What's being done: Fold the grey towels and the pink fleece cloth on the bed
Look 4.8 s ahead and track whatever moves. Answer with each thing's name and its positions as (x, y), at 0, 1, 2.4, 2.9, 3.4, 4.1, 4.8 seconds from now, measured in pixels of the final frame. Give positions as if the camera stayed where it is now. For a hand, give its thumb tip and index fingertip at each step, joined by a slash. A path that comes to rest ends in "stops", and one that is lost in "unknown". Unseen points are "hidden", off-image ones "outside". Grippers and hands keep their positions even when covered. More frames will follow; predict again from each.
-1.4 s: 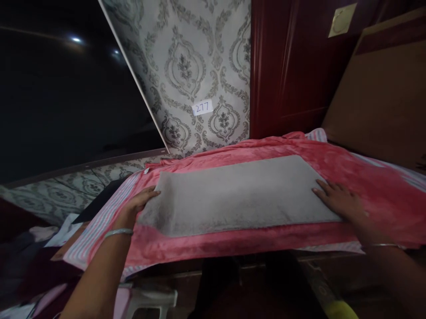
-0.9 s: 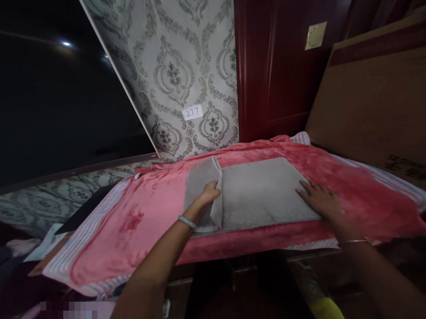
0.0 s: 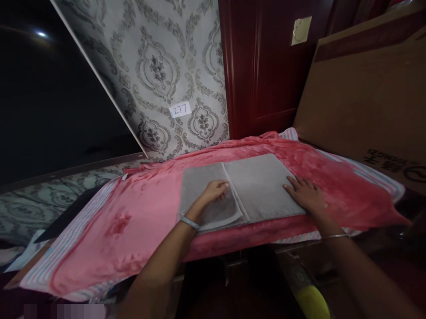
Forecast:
right hand: (285, 184)/(287, 178) (228, 181)/(223, 174) (218, 207)/(218, 192) (214, 205)/(212, 193) (210, 208)/(206, 196) (211, 176)/(214, 168) (212, 177)/(212, 170)

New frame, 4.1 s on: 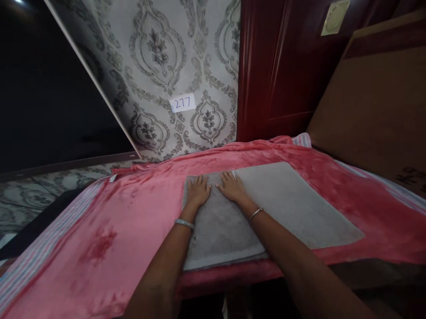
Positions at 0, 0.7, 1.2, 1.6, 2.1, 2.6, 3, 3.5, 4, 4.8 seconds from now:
grey towel: (253, 211) (253, 211) (253, 211) (253, 211) (253, 208) (237, 219) (225, 211) (224, 210) (225, 212) (223, 214)
left hand: (209, 184)/(206, 177) (208, 185)/(201, 177) (209, 184)/(204, 177) (232, 199)/(228, 184) (232, 200)/(228, 185) (230, 196)/(227, 186) (208, 185)/(210, 183) (205, 179)/(207, 173) (204, 185)/(205, 183) unknown
right hand: (216, 184)/(219, 174) (217, 186)/(217, 177) (245, 205)/(241, 192) (318, 198)/(315, 188) (311, 193)/(309, 189) (266, 180)/(254, 167) (216, 219)/(205, 203) (215, 220)/(210, 202) (211, 249)/(202, 228) (202, 260)/(193, 244)

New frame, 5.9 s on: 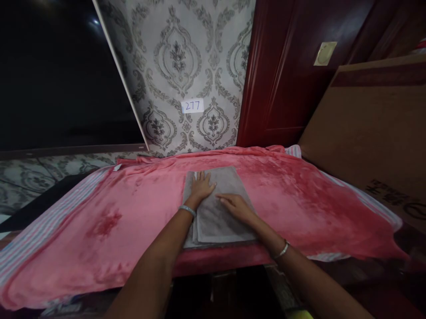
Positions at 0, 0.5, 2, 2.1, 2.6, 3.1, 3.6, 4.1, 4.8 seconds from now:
left hand: (215, 184)/(209, 174) (215, 184)/(210, 175) (199, 171)/(198, 171) (199, 171)/(198, 170) (222, 183)/(216, 175) (210, 196)/(206, 184) (230, 210)/(224, 194) (210, 223)/(208, 205) (211, 223)/(207, 205)
right hand: (219, 201)/(212, 196) (219, 177)/(220, 170) (233, 170)/(231, 171) (232, 170)/(230, 170) (217, 178)/(214, 173) (218, 178)/(213, 173) (220, 187)/(217, 179) (220, 191)/(217, 183) (233, 221)/(231, 206)

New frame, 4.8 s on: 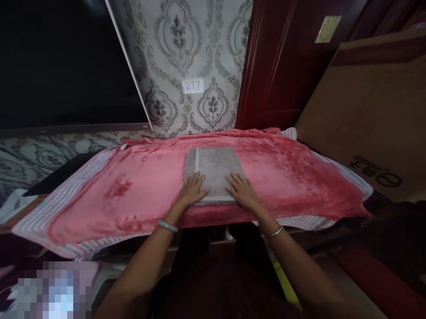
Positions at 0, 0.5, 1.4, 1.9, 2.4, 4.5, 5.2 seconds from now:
grey towel: (216, 174) (216, 174) (216, 174) (216, 174) (214, 175) (210, 192) (193, 180)
left hand: (208, 190)/(204, 176) (207, 173)/(206, 169) (205, 155)/(198, 151) (204, 154)/(198, 150) (189, 165)/(189, 161) (193, 199)/(196, 182) (186, 180)/(190, 174)
right hand: (227, 187)/(226, 177) (229, 166)/(225, 163) (216, 155)/(217, 151) (216, 154)/(217, 150) (217, 169)/(216, 164) unknown

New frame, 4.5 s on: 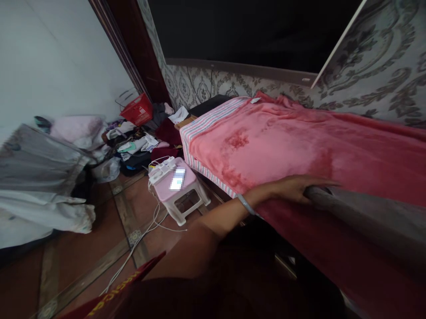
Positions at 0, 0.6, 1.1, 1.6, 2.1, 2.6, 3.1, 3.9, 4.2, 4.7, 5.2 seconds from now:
grey towel: (376, 226) (389, 195) (389, 210) (422, 190) (422, 199) stops
left hand: (317, 202)/(341, 186) (350, 180)/(358, 174) (332, 141)/(320, 143) (339, 131)/(331, 133) (381, 149)/(380, 135) (376, 164)/(372, 151) (389, 157)/(380, 150) (343, 183)/(348, 168) (345, 185)/(350, 170) (304, 178)/(309, 167) (298, 178)/(305, 167)

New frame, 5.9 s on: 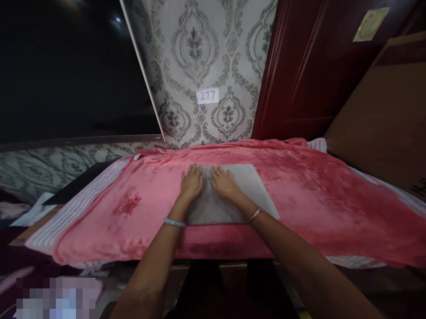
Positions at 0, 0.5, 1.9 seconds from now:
right hand: (213, 183)/(210, 173) (242, 177)/(246, 170) (205, 201)/(206, 187)

